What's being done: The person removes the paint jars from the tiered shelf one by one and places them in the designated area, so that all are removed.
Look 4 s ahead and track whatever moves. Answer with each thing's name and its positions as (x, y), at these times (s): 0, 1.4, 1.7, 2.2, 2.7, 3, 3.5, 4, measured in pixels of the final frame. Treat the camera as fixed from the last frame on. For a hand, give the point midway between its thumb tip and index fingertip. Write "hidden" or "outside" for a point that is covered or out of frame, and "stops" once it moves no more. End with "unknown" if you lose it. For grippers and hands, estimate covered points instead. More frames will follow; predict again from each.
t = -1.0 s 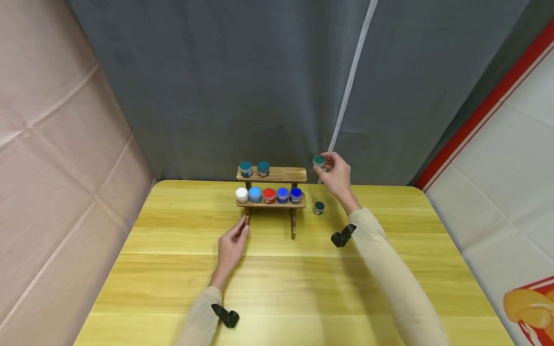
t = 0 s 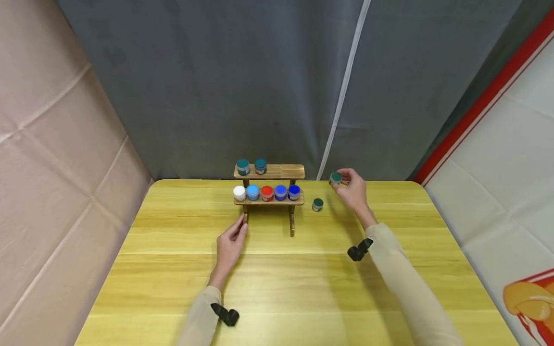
green paint jar: (335, 179) (333, 204) (333, 204) (331, 205) (331, 205) (331, 205) (331, 205) hidden
right hand: (336, 178) (334, 202) (334, 204) (334, 195) (329, 182) (322, 172) (305, 157) (285, 151)

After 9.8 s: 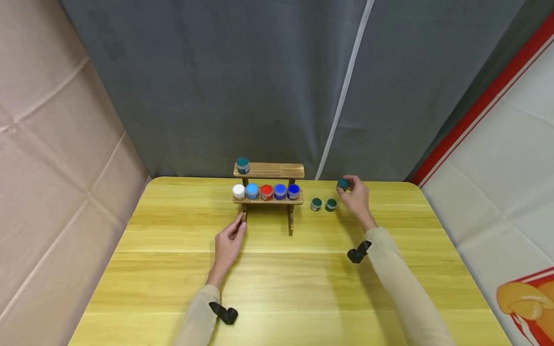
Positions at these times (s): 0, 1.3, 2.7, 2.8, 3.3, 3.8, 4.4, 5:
teal paint jar: (343, 185) (345, 204) stops
right hand: (342, 183) (346, 202) (345, 188) (345, 187) (338, 179) (330, 175) (316, 169) (301, 165)

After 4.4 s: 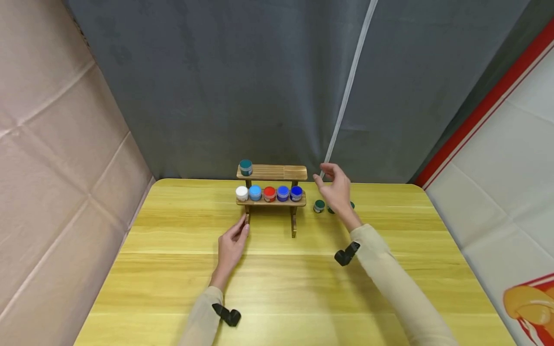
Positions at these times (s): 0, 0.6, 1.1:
right hand: (318, 171) (304, 167) (292, 163)

